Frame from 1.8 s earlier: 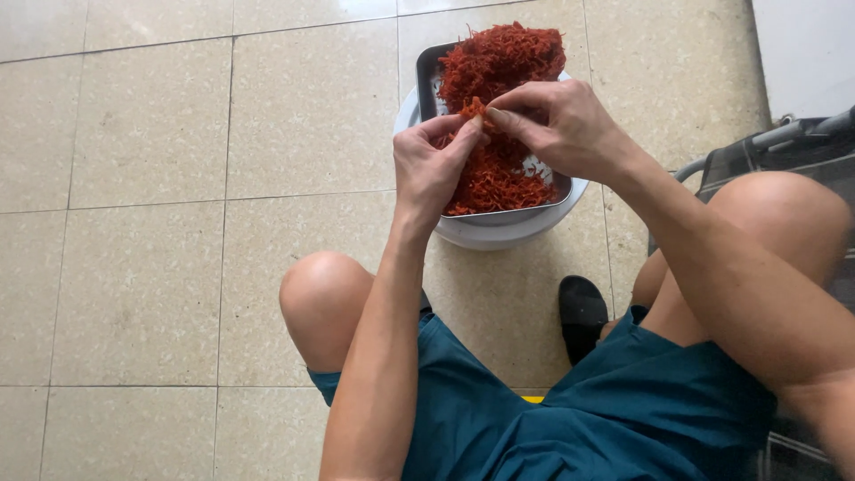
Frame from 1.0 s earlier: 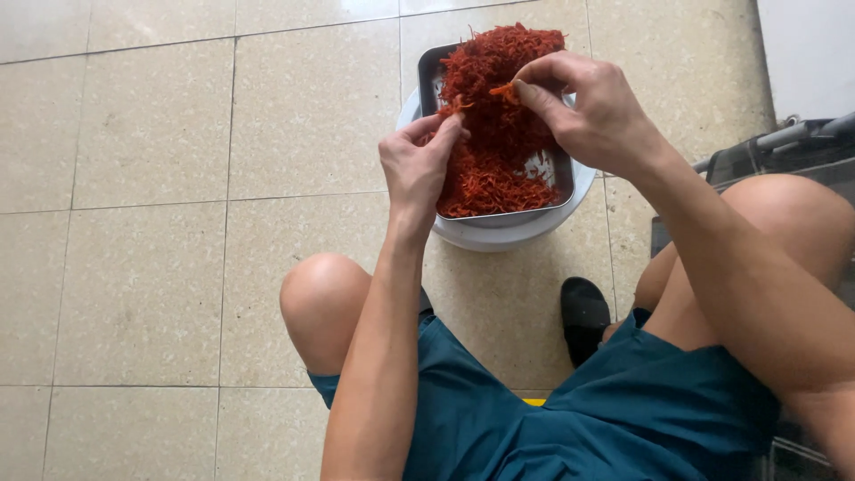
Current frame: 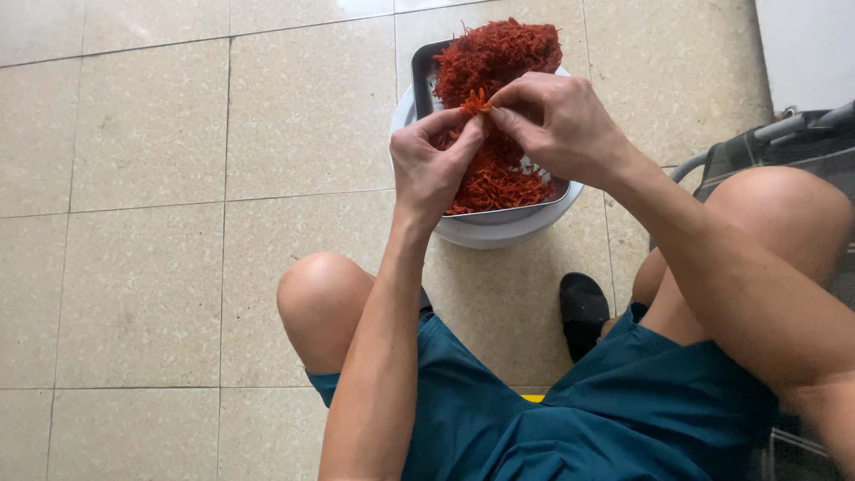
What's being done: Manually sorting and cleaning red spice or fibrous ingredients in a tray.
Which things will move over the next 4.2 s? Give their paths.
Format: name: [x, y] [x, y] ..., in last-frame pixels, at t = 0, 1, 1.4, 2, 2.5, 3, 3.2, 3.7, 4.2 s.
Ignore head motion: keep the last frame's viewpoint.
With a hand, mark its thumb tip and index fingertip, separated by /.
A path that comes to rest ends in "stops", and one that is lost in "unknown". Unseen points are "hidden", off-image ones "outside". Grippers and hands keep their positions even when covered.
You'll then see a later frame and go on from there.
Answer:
clump of red fibers: [476, 104] [466, 103] [465, 101] [458, 109] [468, 110] [462, 112] [463, 111] [468, 112] [468, 119]
left hand: [481, 125]/[477, 112] [468, 119]/[468, 110] [464, 115]/[467, 107] [462, 120]/[465, 111] [471, 123]/[476, 112] [462, 121]/[467, 113] [462, 118]/[467, 112] [472, 117]/[481, 120] [478, 130]/[479, 124]
right hand: [498, 116]/[489, 108] [504, 99]/[495, 96] [505, 95]/[498, 88] [492, 106]/[488, 104] [493, 115]/[485, 100] [494, 98]/[490, 92] [503, 107]/[494, 85] [491, 129]/[482, 106] [493, 117]/[483, 102]

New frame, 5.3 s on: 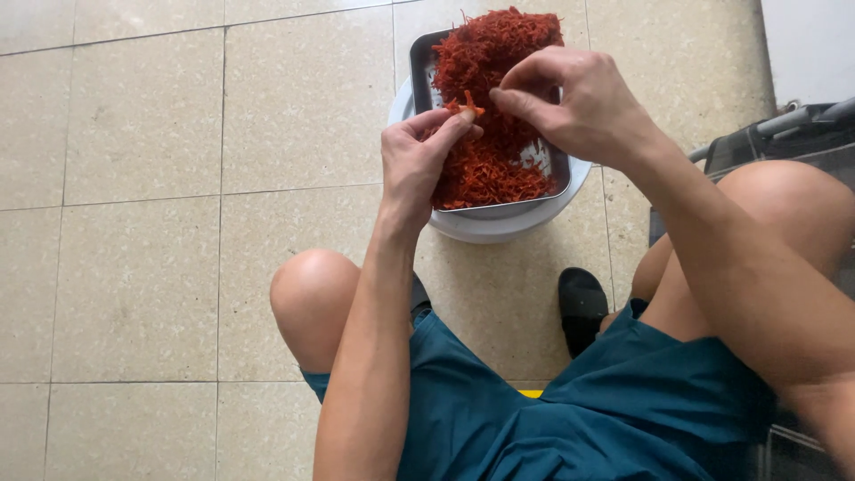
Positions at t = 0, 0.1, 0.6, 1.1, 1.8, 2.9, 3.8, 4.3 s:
clump of red fibers: [465, 108] [466, 108] [466, 104] [472, 109] [470, 112] [478, 115] [490, 107] [486, 109]
left hand: [468, 115]/[470, 113] [468, 116]/[470, 113] [460, 110]/[471, 115] [474, 121]/[478, 113] [473, 119]/[478, 111] [485, 127]/[488, 111] [475, 127]/[480, 114] [478, 122]/[482, 111]
right hand: [501, 102]/[503, 90] [497, 107]/[491, 101] [491, 112]/[484, 102] [491, 108]/[489, 106] [511, 108]/[495, 93] [489, 106]/[484, 97] [500, 81]/[504, 83] [492, 97]/[496, 97]

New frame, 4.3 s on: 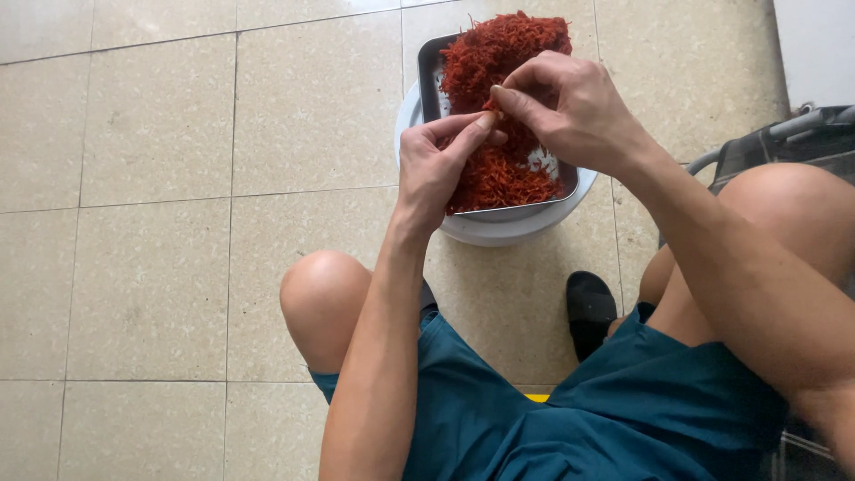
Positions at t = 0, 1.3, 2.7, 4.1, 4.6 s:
clump of red fibers: [493, 110] [488, 108] [493, 109] [495, 142] hidden
left hand: [485, 123]/[490, 112] [476, 121]/[484, 108] [485, 128]/[480, 115] [480, 145]/[481, 147] [471, 133]/[469, 133]
right hand: [499, 98]/[503, 98] [506, 113]/[497, 103] [519, 95]/[512, 89] [527, 135]/[507, 126] [485, 174]/[478, 165]

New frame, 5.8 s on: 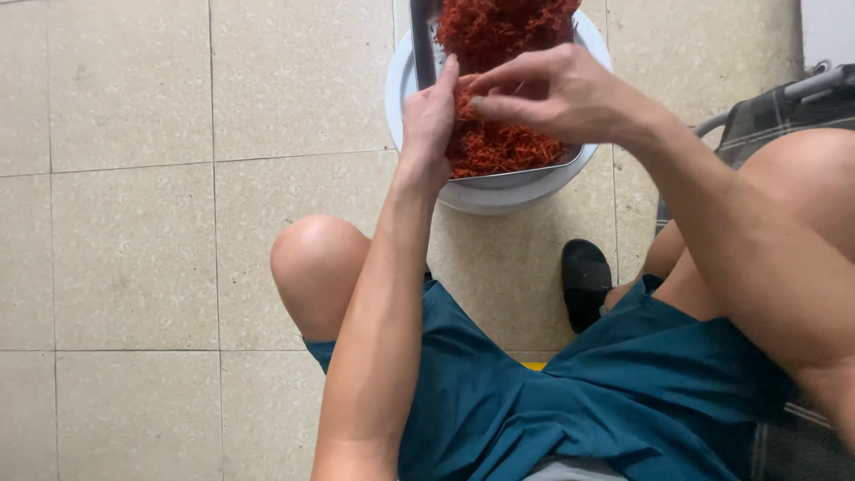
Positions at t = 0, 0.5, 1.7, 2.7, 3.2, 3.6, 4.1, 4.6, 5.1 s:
handful of red fibers: [464, 107] [464, 103] [494, 73] [486, 62] [493, 67] [471, 93] [476, 89] [499, 86] [494, 71]
left hand: [451, 63]/[481, 81] [453, 59]/[479, 76] [488, 77]/[496, 64] [476, 67]/[478, 53] [491, 72]/[494, 58] [465, 77]/[479, 59] [469, 70]/[483, 64] [505, 89]/[502, 77] [487, 77]/[493, 71]
right hand: [484, 112]/[472, 93] [477, 102]/[469, 79] [505, 41]/[496, 53] [508, 44]/[507, 72] [507, 46]/[507, 78] [531, 16]/[527, 41] [512, 34]/[509, 60] [510, 67]/[528, 73] [514, 69]/[504, 60]

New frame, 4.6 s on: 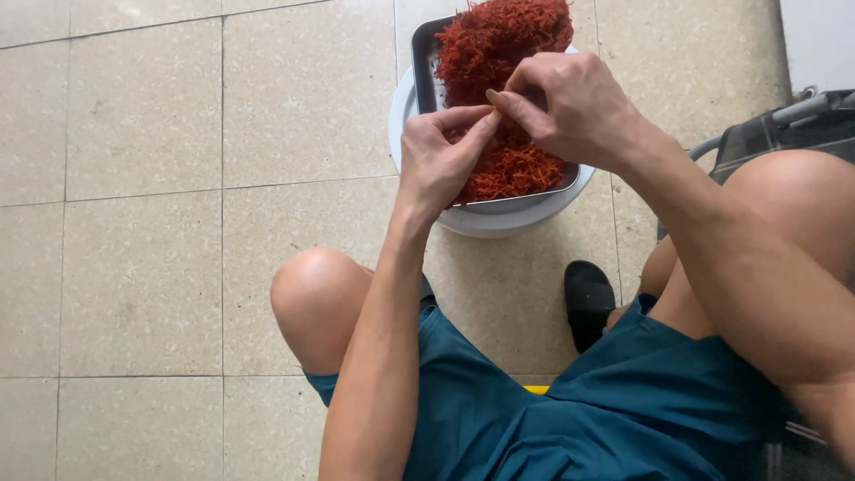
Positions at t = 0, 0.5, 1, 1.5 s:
left hand: [494, 120]/[492, 108] [477, 108]/[483, 102] [481, 123]/[482, 117] [480, 113]/[485, 114]
right hand: [499, 98]/[517, 103] [503, 100]/[493, 92] [507, 109]/[498, 101] [502, 112]/[489, 104]

